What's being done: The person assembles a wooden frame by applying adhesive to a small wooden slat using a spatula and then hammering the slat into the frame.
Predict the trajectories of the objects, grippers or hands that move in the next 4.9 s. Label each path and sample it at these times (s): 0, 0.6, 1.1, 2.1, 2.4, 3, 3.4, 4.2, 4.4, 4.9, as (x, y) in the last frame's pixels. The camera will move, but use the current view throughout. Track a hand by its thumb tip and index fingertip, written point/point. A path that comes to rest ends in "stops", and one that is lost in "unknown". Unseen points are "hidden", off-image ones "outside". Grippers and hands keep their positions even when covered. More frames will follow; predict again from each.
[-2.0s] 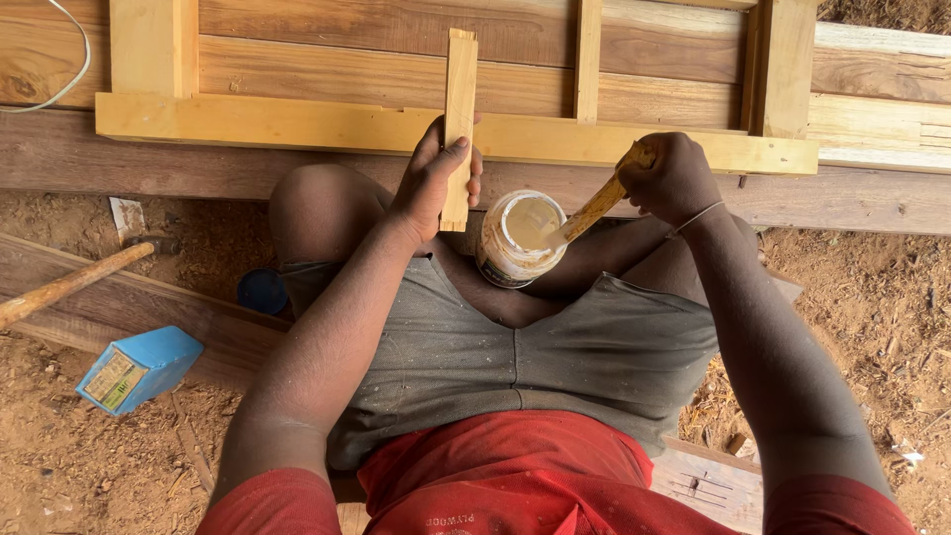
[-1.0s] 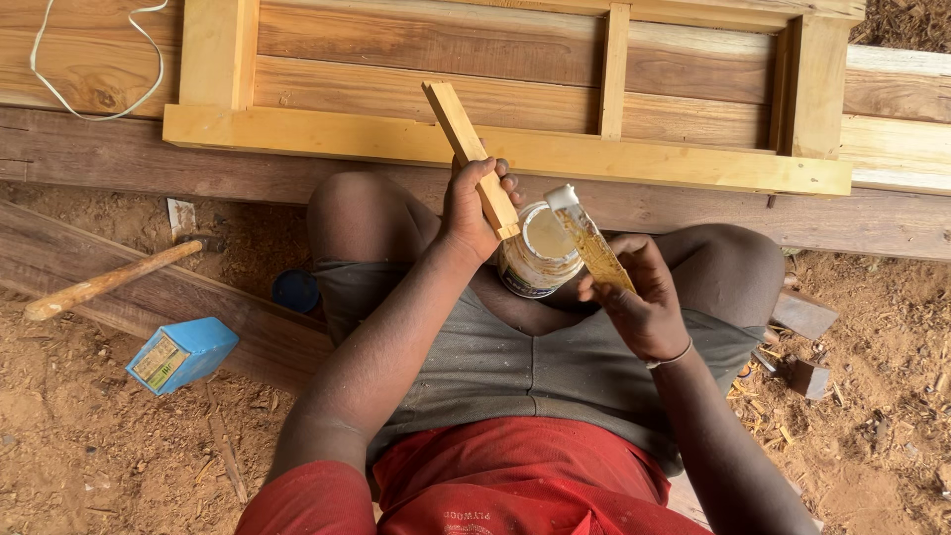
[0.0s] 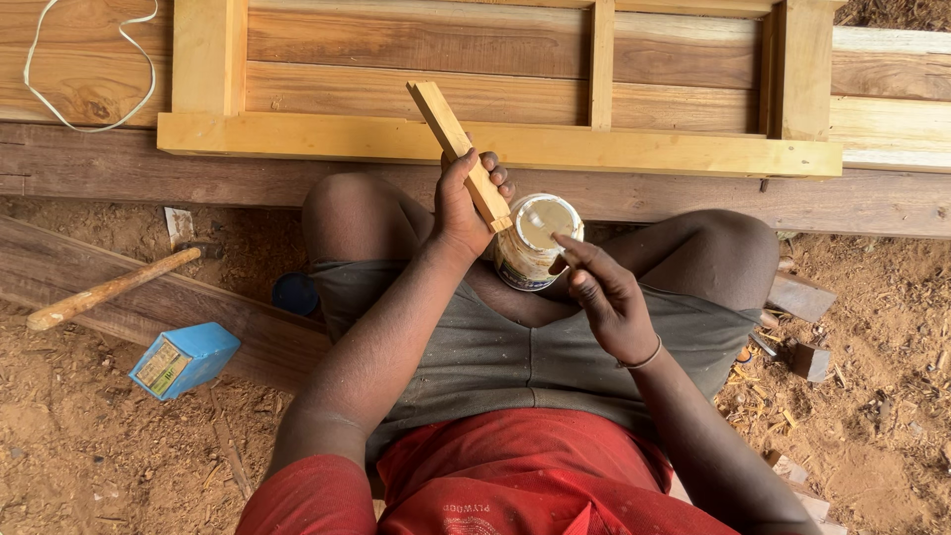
small wooden slat: (459, 155) (464, 146) (476, 149) (509, 162) (508, 165) (498, 139) (534, 188) (549, 196) (553, 195) (549, 181)
glue-stained flat metal spatula: (562, 256) (543, 257) (546, 264) (622, 194) (627, 190) (616, 203) (650, 214) (625, 227) (627, 227) (655, 209)
left hand: (473, 151)/(473, 136) (485, 153)/(478, 133) (494, 148)/(488, 146) (510, 159)/(524, 168) (508, 161)/(520, 168) (499, 146)/(525, 136) (529, 199)/(542, 177) (549, 200)/(562, 187) (551, 200)/(560, 189) (553, 204)/(540, 171)
right hand: (570, 276)/(555, 235) (546, 281)/(530, 239) (546, 292)/(521, 253) (576, 232)/(533, 212) (574, 226)/(542, 200) (617, 224)/(602, 184) (660, 251)/(642, 195) (615, 255)/(590, 204) (617, 256)/(590, 203) (671, 238)/(631, 193)

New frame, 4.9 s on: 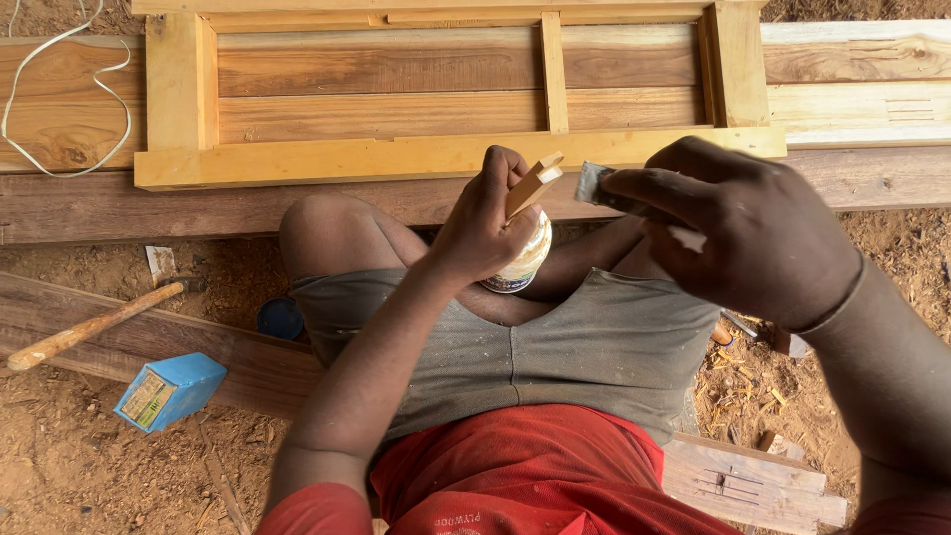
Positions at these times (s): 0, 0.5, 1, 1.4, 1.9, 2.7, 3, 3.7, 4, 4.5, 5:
small wooden slat: (530, 186) (488, 256) (488, 252) (488, 250) (495, 248) (503, 245) (508, 240) (447, 121) (383, 45) (382, 21) (387, 17)
glue-stained flat metal spatula: (632, 199) (691, 159) (692, 150) (695, 152) (689, 138) (688, 134) (703, 121) (609, 206) (630, 198) (613, 200) (608, 195)
left hand: (536, 207)/(522, 177) (547, 254)/(543, 241) (547, 254)/(552, 230) (542, 249)/(544, 218) (548, 248)/(548, 218) (549, 245)/(549, 214) (543, 236)/(543, 188) (453, 107)/(428, 59) (390, 34)/(382, 9) (391, 25)/(388, 14) (401, 28)/(385, 17)
right hand: (649, 225)/(607, 187) (630, 213)/(576, 192) (635, 192)/(593, 180) (644, 198)/(594, 185) (638, 189)/(591, 179) (629, 176)/(588, 169) (640, 161)/(605, 157) (625, 212)/(627, 155) (651, 196)/(648, 157) (627, 191)/(621, 161) (622, 188)/(616, 160)

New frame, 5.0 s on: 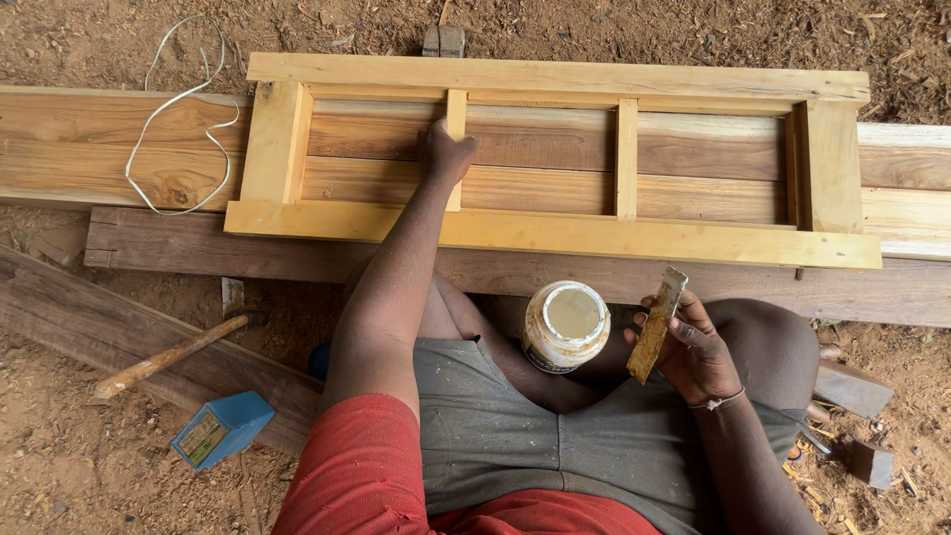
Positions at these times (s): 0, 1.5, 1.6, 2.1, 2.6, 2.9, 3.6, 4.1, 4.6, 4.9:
small wooden slat: (627, 159) (627, 159) (627, 159) (609, 155) (614, 153) (616, 161) (624, 159) (619, 156) (640, 138) (525, 175)
glue-stained flat metal spatula: (657, 325) (665, 317) (663, 317) (666, 312) (685, 307) (702, 234) (674, 205) stops
left hand: (468, 140)/(455, 130) (473, 144)/(434, 109) (490, 148)/(455, 108) (617, 184)/(586, 135) (617, 175)/(583, 141) (624, 188)/(592, 171) (628, 189)/(603, 180) (621, 174)/(593, 141) (652, 138)/(638, 131) (521, 160)/(530, 159)
right hand: (671, 322)/(667, 290) (681, 315)/(675, 284) (680, 313)/(675, 281) (685, 308)/(681, 274) (707, 306)/(701, 264) (728, 228)/(718, 196) (692, 188)/(686, 172) (698, 188)/(690, 170) (696, 188)/(686, 171) (691, 189)/(681, 167)

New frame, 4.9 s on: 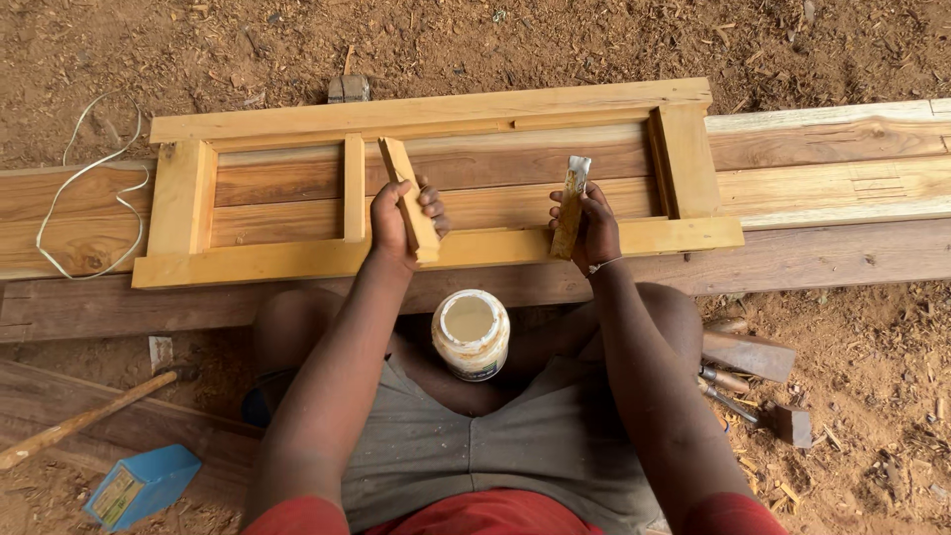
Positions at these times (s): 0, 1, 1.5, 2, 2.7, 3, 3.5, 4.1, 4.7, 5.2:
small wooden slat: (409, 201) (311, 269) (318, 270) (359, 258) (376, 260) (376, 263) (381, 261) (376, 265) (348, 272) (366, 277)
glue-stained flat metal spatula: (571, 208) (444, 338) (461, 336) (453, 320) (482, 268) (471, 272) (475, 271) (488, 257) (447, 275) (453, 281)
left hand: (414, 187)/(424, 185) (371, 227)/(383, 227) (379, 226)/(390, 226) (416, 222)/(422, 231) (431, 227)/(438, 241) (432, 229)/(436, 239) (434, 228)/(437, 239) (434, 227)/(437, 240) (443, 263)/(437, 265) (453, 268)/(446, 268)
right hand: (582, 198)/(571, 180) (445, 365)/(428, 323) (458, 353)/(441, 321) (468, 339)/(438, 318) (461, 302)/(426, 289) (457, 301)/(423, 294) (462, 307)/(429, 300) (461, 293)/(436, 282) (470, 306)/(435, 261) (470, 301)/(425, 264)

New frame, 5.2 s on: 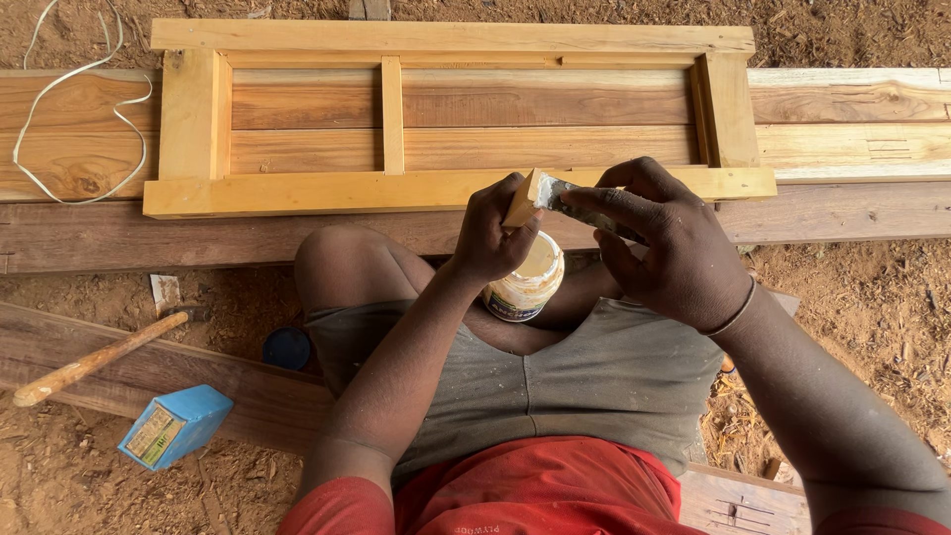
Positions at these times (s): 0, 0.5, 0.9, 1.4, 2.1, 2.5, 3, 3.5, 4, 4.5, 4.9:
small wooden slat: (525, 199) (527, 200) (528, 200) (533, 207) (502, 251) (510, 248) (506, 249) (500, 251) (519, 255) (554, 231) (551, 228)
glue-stained flat metal spatula: (590, 211) (593, 187) (600, 187) (668, 186) (664, 162) (668, 173) (663, 170) (619, 209) (636, 205) (677, 214) (665, 237)
left hand: (539, 210)/(529, 210) (540, 212)/(531, 211) (542, 211)/(530, 215) (547, 208)/(538, 215) (535, 248)/(518, 233) (535, 250)/(515, 228) (538, 245)/(517, 233) (537, 233)/(513, 227) (552, 235)/(528, 236) (566, 249)/(544, 224) (558, 245)/(539, 218)
right hand: (603, 234)/(564, 192) (612, 217)/(568, 175) (616, 214)/(576, 167) (678, 200)/(645, 170) (645, 199)/(597, 190) (642, 213)/(599, 199) (644, 203)/(594, 188) (617, 235)/(602, 190) (642, 225)/(631, 176) (687, 230)/(666, 195) (660, 255)/(643, 217)

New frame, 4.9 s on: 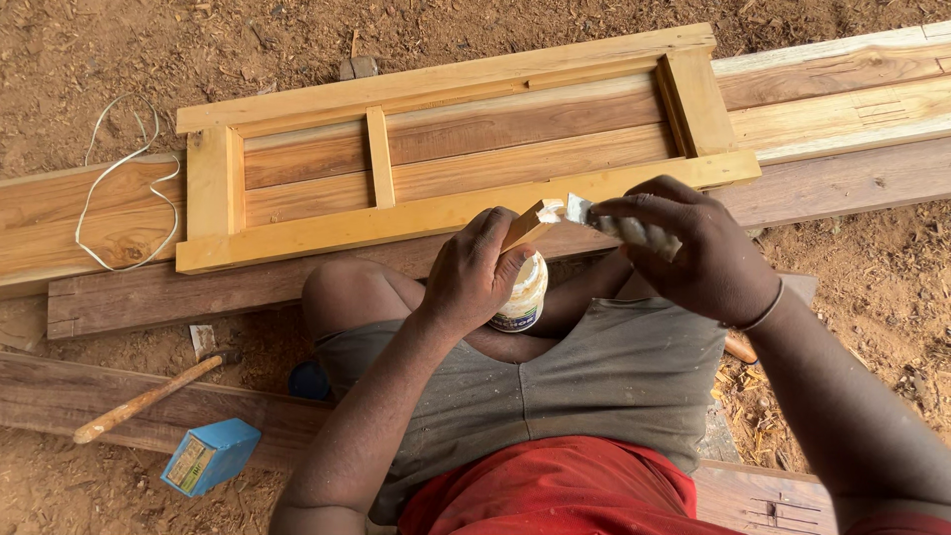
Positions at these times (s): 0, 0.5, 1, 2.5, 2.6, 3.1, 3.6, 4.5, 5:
small wooden slat: (525, 232) (516, 224) (480, 227) (441, 249) (442, 250) (412, 230) (419, 217) (478, 233) (525, 232)
glue-stained flat metal spatula: (624, 226) (619, 280) (626, 232) (521, 285) (523, 288) (524, 275) (829, 284) (921, 408) hidden
white plastic glue jar: (519, 293) (519, 293) (519, 293) (519, 293) (519, 293) (524, 273) (788, 220) (885, 414) (885, 414)
left hand: (533, 246)/(514, 224) (509, 246)/(513, 198) (495, 210)/(484, 186) (436, 215)/(443, 209) (437, 216)/(444, 210) (407, 202)/(416, 194) (414, 189)/(424, 184) (467, 204)/(481, 194) (545, 219)/(518, 187)
right hand: (624, 244)/(599, 210) (613, 246)/(585, 240) (644, 214)/(637, 217) (524, 288)/(531, 264) (525, 276)/(534, 256) (538, 249)/(536, 228) (912, 273)/(926, 267) outside (787, 191)/(818, 172)

